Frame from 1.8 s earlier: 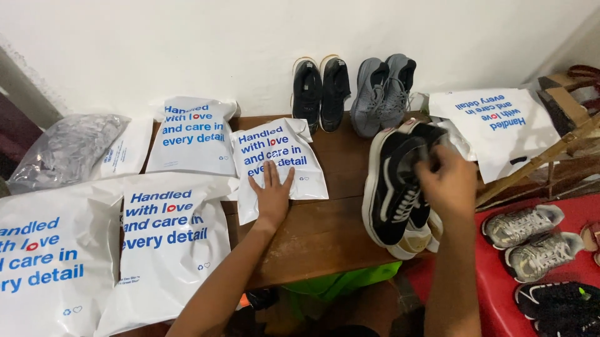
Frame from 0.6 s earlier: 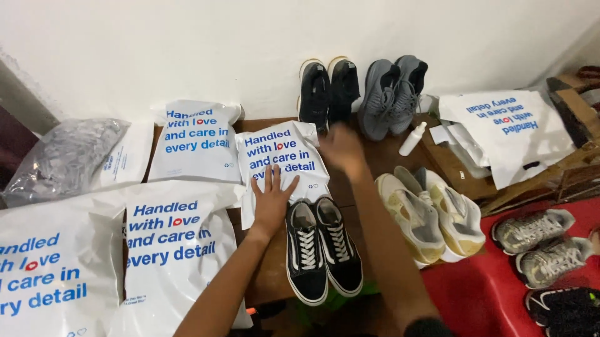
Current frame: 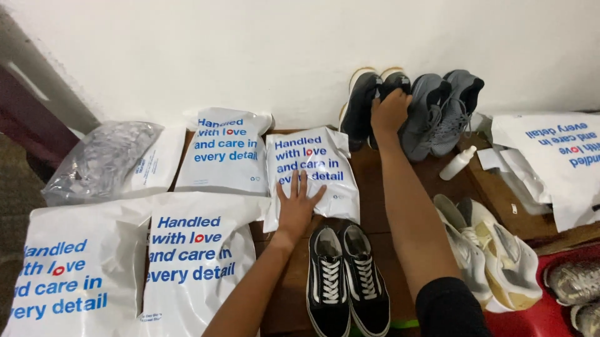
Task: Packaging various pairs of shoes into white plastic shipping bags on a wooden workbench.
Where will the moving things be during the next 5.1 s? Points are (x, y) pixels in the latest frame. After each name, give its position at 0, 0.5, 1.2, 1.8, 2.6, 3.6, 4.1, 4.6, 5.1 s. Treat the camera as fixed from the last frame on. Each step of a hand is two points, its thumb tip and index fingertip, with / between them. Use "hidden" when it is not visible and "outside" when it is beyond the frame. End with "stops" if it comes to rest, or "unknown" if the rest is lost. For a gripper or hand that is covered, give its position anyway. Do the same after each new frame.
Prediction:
black sneakers with white laces and stripes: (348, 279) (348, 279) (348, 279) (348, 279) (348, 279) (339, 269) (334, 268) stops
filled white bag with dark blue print: (310, 176) (308, 163) (302, 162) (297, 159) (302, 160) stops
left hand: (312, 209)/(326, 186) (304, 193)/(319, 172) (226, 165)/(207, 140) (223, 169)/(205, 142) (291, 203)/(297, 170) (328, 264)/(309, 231) (207, 255)/(206, 229) (87, 180)/(85, 175) (106, 164)/(107, 162)
right hand: (381, 100)/(389, 97) (375, 101)/(386, 98) (301, 159)/(318, 134) (307, 177)/(322, 144) (336, 208)/(338, 178) (358, 283)/(372, 266) (384, 292)/(395, 276) (391, 285)/(400, 276) (390, 287)/(396, 279)

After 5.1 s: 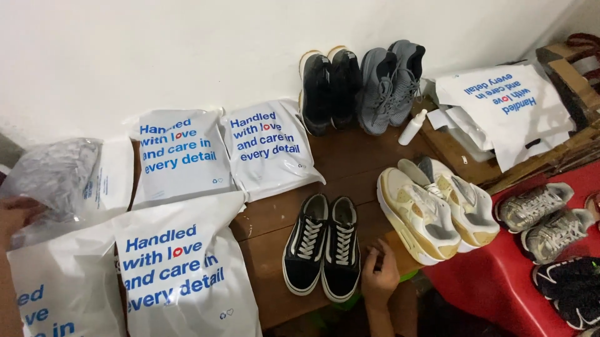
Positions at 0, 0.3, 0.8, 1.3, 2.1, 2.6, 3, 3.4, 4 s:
small white silica sachet: hidden hidden hidden hidden (113, 233) (320, 296) (362, 201) hidden hidden
small white silica sachet: hidden hidden hidden hidden hidden (311, 303) (289, 310) (312, 301) hidden
left hand: (43, 197)/(44, 195) (58, 214)/(50, 217) (46, 221)/(37, 223) (36, 216)/(32, 217) (114, 235)/(125, 238) (320, 308)/(326, 304) (290, 314)/(297, 303) (308, 309)/(308, 309) (320, 283)/(292, 254)
right hand: (375, 251)/(379, 242) (376, 252)/(377, 242) (376, 250)/(375, 242) (376, 251)/(373, 243) (373, 251)/(374, 241) (321, 297)/(317, 300) (364, 204)/(364, 199) (314, 298)/(309, 294) (364, 215)/(364, 204)

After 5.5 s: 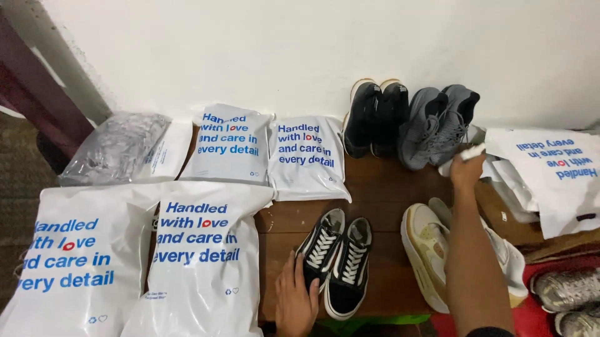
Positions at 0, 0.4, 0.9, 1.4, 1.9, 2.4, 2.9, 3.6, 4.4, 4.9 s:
small white spray bottle: (461, 158) (498, 168) (372, 251) (415, 263) (493, 165) (451, 177) stops
left hand: (315, 277)/(300, 254) (309, 280)/(297, 256) (294, 285)/(283, 260) (294, 286)/(284, 260) (304, 283)/(291, 258) (311, 282)/(294, 257) (313, 285)/(297, 258) (190, 199)/(197, 192) (140, 171)/(142, 174) (179, 178)/(163, 179)
right hand: (460, 155)/(472, 153) (495, 144)/(542, 112) (365, 254)/(371, 215) (406, 268)/(416, 232) (488, 152)/(502, 149) (448, 167)/(460, 167) (464, 158)/(494, 155) (373, 257)/(376, 249) stops

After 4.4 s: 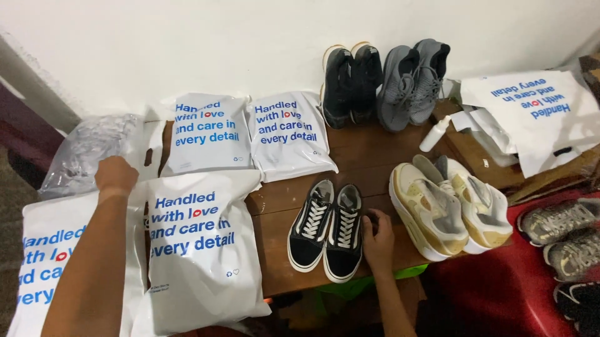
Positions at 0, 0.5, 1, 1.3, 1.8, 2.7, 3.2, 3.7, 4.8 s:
white printed bag with handle cutout: (145, 152) (148, 143) (141, 140) (131, 142) (128, 140) (141, 143) (141, 138) (166, 117) (160, 236)
left hand: (125, 175)/(127, 177) (166, 175)/(150, 179) (127, 169)/(130, 175) (129, 165)/(129, 169) (132, 166)/(131, 167) (126, 167)/(133, 152) (128, 165)/(132, 149) (124, 107)/(135, 118) (43, 277)/(30, 268)
right hand: (367, 219)/(369, 211) (366, 219)/(368, 211) (370, 219)/(372, 210) (349, 195)/(348, 191) (140, 173)/(142, 158) (135, 164)/(142, 164) (143, 146)/(146, 142) (175, 113)/(171, 103) (274, 222)/(282, 217)

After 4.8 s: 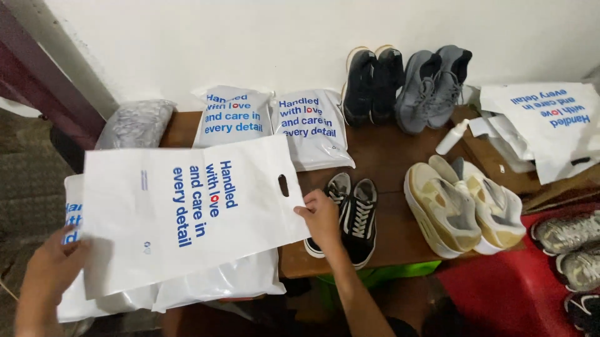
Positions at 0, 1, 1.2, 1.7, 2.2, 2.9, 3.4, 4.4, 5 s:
black sneakers with white laces and stripes: (349, 215) (349, 215) (349, 215) (349, 215) (349, 215) (349, 215) (349, 215) (342, 226) (357, 246)
white printed bag with handle cutout: (192, 211) (199, 222) (201, 224) (205, 220) (215, 217) (316, 44) (294, 127) (285, 134) (294, 141)
left hand: (87, 240)/(75, 231) (253, 198)/(258, 183) (252, 196)/(263, 185) (271, 243)/(284, 235) (181, 241)/(180, 243) (232, 89)/(229, 87) (248, 180)/(259, 162) (268, 183)/(278, 164) (291, 199)/(301, 184)
right hand: (296, 207)/(303, 203) (296, 233)/(287, 234) (291, 232)/(284, 233) (297, 201)/(306, 209) (304, 203)/(290, 189) (421, 79)/(425, 64) (343, 154)/(336, 155) (359, 188)/(356, 195) (387, 243)/(389, 238)

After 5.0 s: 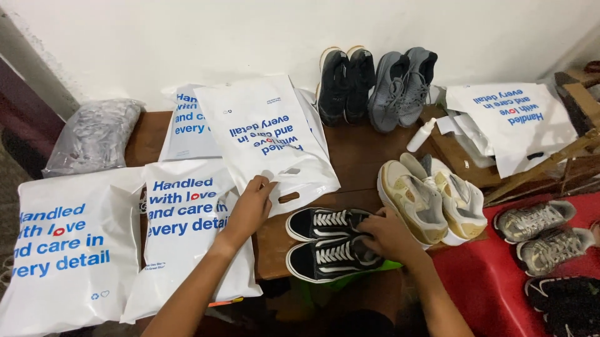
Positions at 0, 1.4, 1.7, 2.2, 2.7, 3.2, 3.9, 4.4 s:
black sneakers with white laces and stripes: (333, 243) (326, 227) (323, 229) (321, 228) (323, 231) (323, 231) (312, 240) (318, 226)
white printed bag with handle cutout: (267, 140) (274, 149) (274, 148) (273, 149) (275, 158) (272, 158) (292, 155) (299, 150)
left hand: (266, 198)/(275, 184) (293, 216)/(305, 197) (300, 208)/(303, 200) (311, 199)/(305, 206) (294, 238)/(272, 220) (288, 238)/(271, 216) (271, 234)/(266, 214) (271, 213)/(268, 200)
right hand: (362, 238)/(363, 234) (343, 237)/(344, 240) (336, 240)/(340, 237) (334, 237)/(336, 243) (355, 218)/(355, 211) (348, 203)/(339, 193) (350, 221)/(346, 210) (362, 204)/(359, 200)

